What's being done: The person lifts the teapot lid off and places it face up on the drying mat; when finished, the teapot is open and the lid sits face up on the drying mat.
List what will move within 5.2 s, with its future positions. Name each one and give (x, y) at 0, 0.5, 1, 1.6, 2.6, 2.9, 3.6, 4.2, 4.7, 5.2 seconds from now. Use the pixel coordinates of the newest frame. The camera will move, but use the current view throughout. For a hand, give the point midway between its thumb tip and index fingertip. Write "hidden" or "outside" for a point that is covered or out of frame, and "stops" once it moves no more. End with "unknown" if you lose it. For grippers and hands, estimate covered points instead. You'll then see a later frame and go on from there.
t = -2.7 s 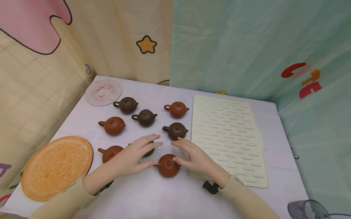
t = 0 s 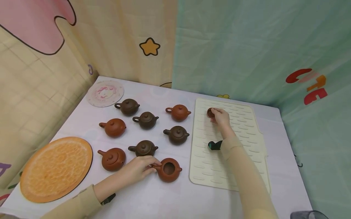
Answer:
small dark brown teapot lid: (179, 132) (179, 132) (179, 132) (179, 132) (178, 131) (179, 131) (203, 122) (212, 127) (208, 132) (208, 131)
left hand: (156, 170) (157, 170) (157, 170) (163, 134) (167, 132) stops
right hand: (212, 108) (214, 110) (214, 111) (202, 112) (175, 132) (176, 132) (204, 120) (213, 124) (210, 128) (210, 127)

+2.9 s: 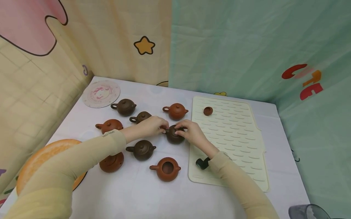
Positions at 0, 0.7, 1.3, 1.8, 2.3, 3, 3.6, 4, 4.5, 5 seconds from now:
small dark brown teapot lid: (177, 130) (201, 120) (210, 125) (206, 130) stops
wide red clay teapot lid: (177, 108) (177, 108) (177, 108) (177, 108) (177, 108) (177, 108) (176, 108) (177, 108) (177, 108) (193, 114)
left hand: (165, 132) (165, 132) (165, 132) (165, 132) (165, 132) (166, 106) stops
right hand: (174, 131) (201, 118) (210, 122) (207, 126) (208, 125) (202, 108) (176, 106) (175, 106) (175, 105) (194, 112)

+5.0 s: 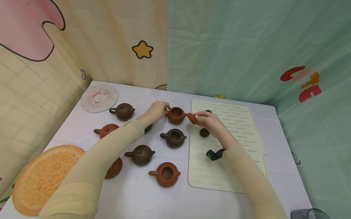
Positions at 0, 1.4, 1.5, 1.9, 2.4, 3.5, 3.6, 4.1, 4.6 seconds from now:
wide red clay teapot lid: (192, 118) (207, 158) (207, 158) (206, 157) (206, 157) hidden hidden (206, 159) (206, 159)
left hand: (167, 111) (167, 111) (167, 111) (167, 111) (167, 108) (130, 147) (129, 151) (127, 153) (129, 154)
right hand: (193, 116) (206, 155) (206, 156) (206, 156) (207, 152) (143, 149) (140, 150) (137, 154) (139, 151)

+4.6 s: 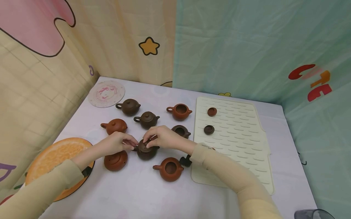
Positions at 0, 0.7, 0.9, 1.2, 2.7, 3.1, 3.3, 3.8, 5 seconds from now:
dark brown teapot lid: (145, 146) (224, 110) (232, 112) (231, 117) (225, 123) stops
dark brown teapot lid: (148, 116) (148, 116) (148, 116) (148, 116) (148, 116) (148, 116) (148, 116) (146, 117) (168, 106)
left hand: (134, 148) (134, 148) (134, 148) (133, 148) (132, 139) (133, 114) (136, 111) (137, 116) (137, 117)
right hand: (144, 145) (226, 108) (234, 109) (235, 111) (231, 114) (193, 104) (164, 105) (142, 114) (170, 104)

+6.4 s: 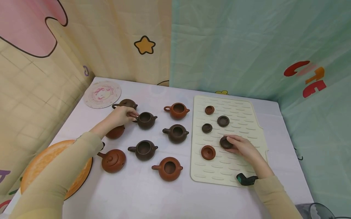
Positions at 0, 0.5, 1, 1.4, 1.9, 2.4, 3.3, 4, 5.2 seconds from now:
dark brown teapot lid: (127, 103) (127, 103) (127, 103) (127, 103) (127, 103) (127, 103) (124, 103) (125, 96) (240, 113)
left hand: (134, 117) (134, 117) (134, 117) (135, 117) (124, 104) (111, 102) (116, 105) stops
right hand: (225, 137) (224, 141) (225, 142) (225, 129) (187, 107) (132, 97) (121, 102) (125, 94) (244, 107)

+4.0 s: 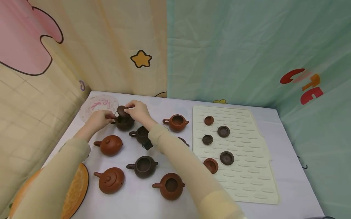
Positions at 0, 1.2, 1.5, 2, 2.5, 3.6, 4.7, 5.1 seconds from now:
dark brown teapot lid: (123, 111) (240, 123) (246, 128) (241, 131) (244, 132) stops
left hand: (113, 120) (113, 119) (112, 120) (112, 120) (112, 120) (108, 117) (101, 142) (101, 142)
right hand: (123, 108) (244, 117) (251, 124) (244, 126) (247, 127) (252, 129) (118, 133) (103, 143)

